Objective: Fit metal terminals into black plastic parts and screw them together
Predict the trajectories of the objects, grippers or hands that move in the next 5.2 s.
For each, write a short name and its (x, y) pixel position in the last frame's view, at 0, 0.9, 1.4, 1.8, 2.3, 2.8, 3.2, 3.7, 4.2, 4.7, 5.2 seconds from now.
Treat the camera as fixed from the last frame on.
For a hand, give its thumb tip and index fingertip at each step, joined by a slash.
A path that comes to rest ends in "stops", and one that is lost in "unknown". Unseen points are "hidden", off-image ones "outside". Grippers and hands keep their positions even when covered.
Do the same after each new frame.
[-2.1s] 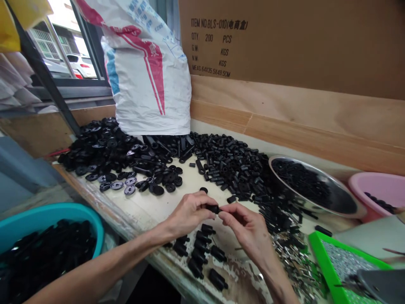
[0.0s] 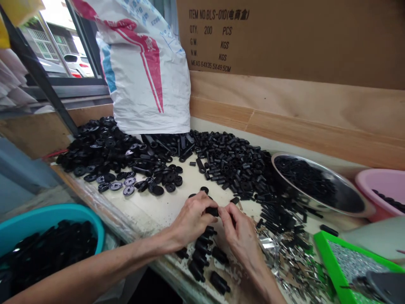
black plastic cylindrical part: (212, 211) (212, 211) (211, 210) (209, 211) (212, 212) (209, 210) (211, 214) (207, 209) (198, 223) (206, 237) (213, 244)
left hand: (212, 216)/(222, 210) (210, 213)/(220, 212) (211, 214)/(218, 210) (209, 214)/(217, 212) (209, 211)/(220, 210) (209, 213)/(216, 210) (209, 213)/(218, 211) (209, 215)/(214, 209) (199, 229)/(206, 223) (207, 241)/(217, 238) (213, 250)/(223, 246)
right hand: (222, 208)/(225, 223) (220, 208)/(225, 225) (220, 209)/(221, 223) (218, 212)/(218, 225) (220, 207)/(219, 225) (219, 209)/(217, 224) (219, 208)/(217, 226) (218, 210)/(215, 211) (210, 224)/(209, 233) (217, 241)/(218, 255) (222, 249)/(225, 265)

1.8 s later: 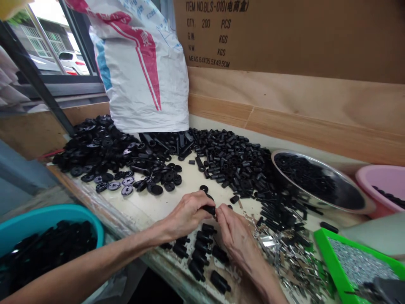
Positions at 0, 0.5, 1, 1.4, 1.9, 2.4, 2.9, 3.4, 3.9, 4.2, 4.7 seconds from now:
black plastic cylindrical part: (209, 210) (212, 211) (209, 209) (211, 213) (206, 209) (197, 223) (206, 236) (213, 244) (212, 244) (207, 240) (184, 221)
left hand: (209, 213)/(217, 211) (209, 210)/(220, 209) (209, 212)/(216, 209) (209, 212)/(218, 210) (209, 214)/(214, 208) (198, 229)/(206, 223) (207, 241)/(217, 238) (213, 250)/(223, 245) (207, 245)/(222, 245) (205, 243)/(217, 244) (186, 225)/(193, 220)
right hand: (219, 211)/(219, 224) (221, 206)/(219, 224) (219, 209)/(217, 223) (219, 207)/(217, 225) (218, 210)/(215, 210) (210, 223)/(209, 233) (217, 241)/(218, 255) (223, 249)/(225, 265) (220, 243)/(225, 265) (215, 241)/(219, 261) (215, 225)/(208, 238)

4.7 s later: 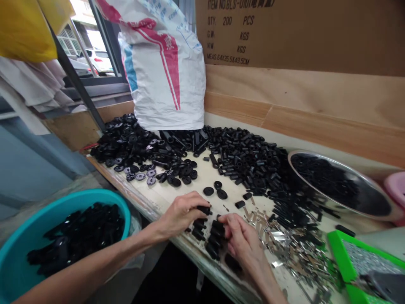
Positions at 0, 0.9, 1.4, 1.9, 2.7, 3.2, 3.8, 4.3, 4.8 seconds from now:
black plastic cylindrical part: (203, 209) hidden hidden hidden (184, 213) stops
black plastic cylindrical part: (218, 225) (218, 225) (225, 215) (232, 207) (234, 213) (237, 215) (240, 216) (240, 223) (239, 238)
left hand: (205, 213)/(210, 209) (213, 208)/(216, 208) (224, 214)/(228, 217) (233, 212)/(237, 211) (232, 215)/(242, 216) (236, 216)/(244, 216) (236, 216)/(245, 218) (240, 229)/(244, 227) (244, 233)/(239, 238)
right hand: (230, 215)/(223, 225) (233, 221)/(228, 220) (234, 218)/(230, 221) (241, 213)/(238, 216) (244, 217)/(241, 228) (246, 218)/(245, 229) (248, 215)/(247, 229) (263, 218)/(252, 221) (271, 216)/(261, 217)

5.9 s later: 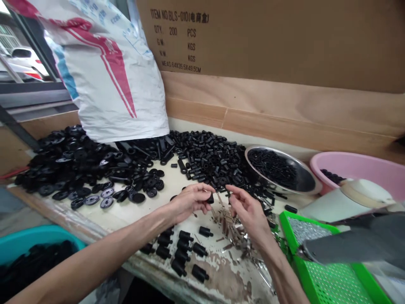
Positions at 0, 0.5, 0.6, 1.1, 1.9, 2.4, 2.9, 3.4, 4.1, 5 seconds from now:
black plastic cylindrical part: (209, 198) (209, 214) (209, 217) (201, 217) (200, 225) (199, 226) (199, 226) (197, 224) (194, 213) (189, 231)
left hand: (213, 195)/(216, 193) (208, 211)/(212, 210) (207, 211)/(210, 213) (200, 221)/(211, 216) (194, 225)/(206, 225) (195, 225)/(204, 226) (189, 225)/(203, 227) (196, 226)/(204, 224) (193, 218)/(200, 211) (191, 226)/(187, 233)
right hand: (230, 196)/(226, 189) (220, 214)/(219, 210) (217, 221)/(214, 216) (210, 222)/(208, 227) (206, 224)/(208, 240) (205, 225)/(205, 239) (203, 225)/(204, 240) (205, 224)/(202, 233) (209, 215)/(204, 224) (218, 216)/(212, 217)

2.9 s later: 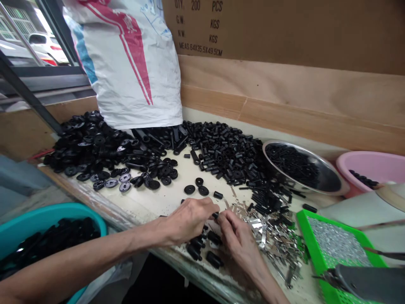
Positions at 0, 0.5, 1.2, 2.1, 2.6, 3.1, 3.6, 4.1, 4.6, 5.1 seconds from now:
black plastic cylindrical part: (215, 215) (213, 214) (208, 203) (203, 219) stops
black plastic cylindrical part: (218, 195) (218, 195) (218, 195) (218, 195) (220, 193) (211, 190) (216, 207) (215, 215) stops
left hand: (206, 213)/(220, 217) (213, 215)/(221, 214) (209, 208)/(215, 201) (206, 215)/(202, 221) (218, 195)/(222, 197) (214, 184)/(216, 182) (216, 204)/(220, 205) (216, 220)/(224, 218) (212, 215)/(222, 215) (216, 216)/(223, 214)
right hand: (220, 215)/(221, 229) (222, 215)/(218, 223) (226, 206)/(219, 214) (233, 208)/(226, 208) (238, 181)/(234, 183) (244, 188)/(241, 177) (226, 206)/(224, 203) (225, 215)/(224, 220) (223, 214)/(224, 224) (225, 215)/(225, 224)

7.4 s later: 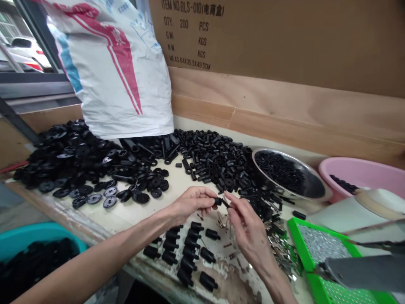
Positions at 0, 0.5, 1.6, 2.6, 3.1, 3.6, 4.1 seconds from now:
black plastic cylindrical part: (217, 202) (212, 214) (209, 227) (202, 221) (194, 216) (155, 223) (154, 229)
left hand: (217, 200)/(217, 198) (214, 217)/(220, 215) (210, 228)/(219, 225) (203, 223)/(210, 223) (191, 216)/(199, 214) (157, 226)/(163, 224) (162, 221)/(161, 230)
right hand: (232, 209)/(226, 194) (222, 219)/(214, 214) (220, 225)/(219, 234) (212, 221)/(210, 231) (204, 214)/(202, 227) (213, 215)/(211, 217) (225, 195)/(220, 194)

